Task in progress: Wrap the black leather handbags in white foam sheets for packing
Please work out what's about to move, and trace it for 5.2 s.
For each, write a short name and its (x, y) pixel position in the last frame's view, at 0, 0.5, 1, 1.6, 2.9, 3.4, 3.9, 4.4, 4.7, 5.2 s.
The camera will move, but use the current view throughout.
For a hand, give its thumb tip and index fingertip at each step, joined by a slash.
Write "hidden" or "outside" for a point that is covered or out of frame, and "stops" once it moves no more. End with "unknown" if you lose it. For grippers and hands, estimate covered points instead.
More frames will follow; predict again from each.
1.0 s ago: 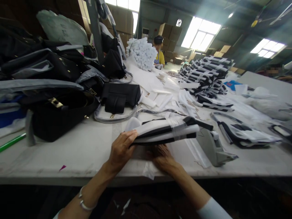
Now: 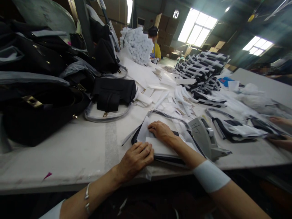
clear plastic wrapping strip: (148, 172) (148, 172) (152, 114) (152, 116) (154, 115) (153, 117) (151, 120) (147, 128) (156, 131) (159, 118)
left hand: (149, 156)/(154, 153) (149, 156)/(154, 153) (155, 152)/(159, 150) (154, 153)/(158, 151) (156, 151)/(160, 149) (159, 152)/(163, 149) (155, 152)/(159, 151) stops
right hand: (150, 131)/(147, 130) (160, 124)/(166, 125) (155, 120)/(160, 119) (158, 114)/(163, 107) (157, 124)/(162, 122) (157, 124)/(161, 121) (159, 126)/(158, 120) (156, 133)/(154, 122) (161, 140)/(160, 132) (157, 119)/(162, 111)

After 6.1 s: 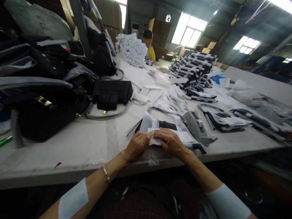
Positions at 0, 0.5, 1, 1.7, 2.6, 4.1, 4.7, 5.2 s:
clear plastic wrapping strip: (155, 127) (155, 142) (148, 150) (144, 158) (151, 121) (149, 121) (151, 126) (153, 131)
right hand: (159, 139)/(152, 137) (156, 162)/(152, 160) (145, 173)/(141, 175) (160, 123)/(153, 118) (153, 119)/(151, 120) (153, 122)/(152, 123) (153, 131)/(152, 133) (154, 136)/(151, 137)

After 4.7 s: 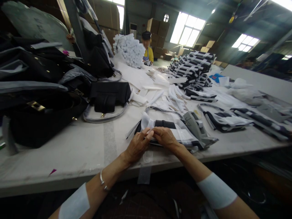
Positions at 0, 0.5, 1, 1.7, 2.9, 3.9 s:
clear plastic wrapping strip: (150, 128) (151, 133) (148, 154) (153, 153) (152, 132) (150, 129)
left hand: (146, 140)/(153, 133) (151, 141)/(152, 132) (152, 142)/(154, 138) (151, 144)/(154, 141) (151, 134)/(151, 134) (154, 142)/(156, 135)
right hand: (151, 133)/(151, 135) (152, 139)/(149, 140) (158, 169)/(151, 163) (160, 160)/(151, 161) (152, 132)/(154, 132) (218, 130)/(219, 134)

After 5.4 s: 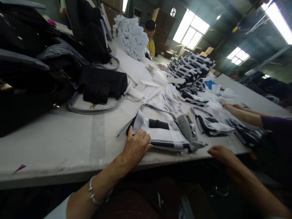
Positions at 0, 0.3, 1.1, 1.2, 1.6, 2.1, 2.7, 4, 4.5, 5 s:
black handbag with white foam padding: (158, 132) (158, 133) (160, 136) (161, 137) (161, 135) (158, 136) stops
clear plastic wrapping strip: (144, 128) (143, 128) (144, 131) (144, 131) (144, 128) (144, 129) hidden (145, 138) stops
left hand: (150, 145)/(150, 137) (151, 146)/(150, 137) (150, 146)/(149, 136) (151, 146)/(149, 136) (150, 146)/(149, 136) (151, 147)/(150, 136) (148, 147)/(150, 138) (122, 99)/(127, 95) (125, 96)/(124, 94) (133, 99)/(132, 96)

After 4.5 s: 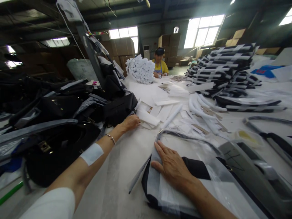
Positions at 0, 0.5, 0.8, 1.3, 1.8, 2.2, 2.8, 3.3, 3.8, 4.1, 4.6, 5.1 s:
brown hang tag with string: hidden hidden (144, 125) (133, 160) (108, 180) (108, 168) (116, 196) (124, 185) (119, 180) (138, 180) (177, 150) (166, 151)
brown hang tag with clear packet: hidden hidden hidden hidden hidden (122, 148) (102, 156) (96, 152) stops
left hand: (140, 124)/(139, 122) (149, 125)/(148, 121) (142, 130)/(140, 133) (134, 148)/(132, 149) (103, 153)/(109, 150) (99, 160)/(103, 161) (97, 143)/(97, 140) (129, 174)/(130, 168) (139, 173)/(140, 164) (143, 167)/(142, 164) (155, 144)/(159, 141) (154, 140)/(156, 141)
right hand: (152, 162)/(154, 144) (152, 161)/(154, 143) (152, 161)/(155, 143) (134, 158)/(137, 154) (107, 163)/(117, 166) (110, 156)/(119, 158) (110, 169)/(123, 169) (123, 168)/(132, 157) (144, 160)/(150, 168) (161, 140)/(160, 149) (163, 143)/(167, 145) (157, 143)/(159, 145)

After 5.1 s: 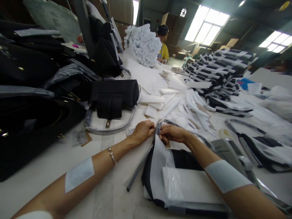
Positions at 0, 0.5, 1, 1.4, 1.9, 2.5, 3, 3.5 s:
black handbag with white foam padding: (183, 175) (183, 175) (183, 175) (183, 175) (183, 175) (183, 175) (185, 174) (179, 185)
clear plastic wrapping strip: (172, 179) (172, 179) (172, 179) (172, 179) (172, 179) (172, 179) (172, 179) (161, 192)
brown hang tag with string: (167, 142) (165, 136) (168, 134) (147, 131) (148, 131) (146, 134) (135, 155) (138, 152)
left hand: (153, 130)/(155, 131) (150, 134)/(149, 134) (151, 128)/(148, 130) (149, 127)/(147, 128) (149, 131)/(147, 128) (146, 136)/(138, 139) (133, 162)/(129, 162) (141, 158)/(141, 153)
right hand: (159, 134)/(160, 136) (164, 142)/(160, 135) (160, 132)/(159, 131) (149, 132)/(152, 134) (149, 132)/(152, 134) (150, 134)/(147, 133) (195, 143)/(191, 141) (216, 181)/(210, 173)

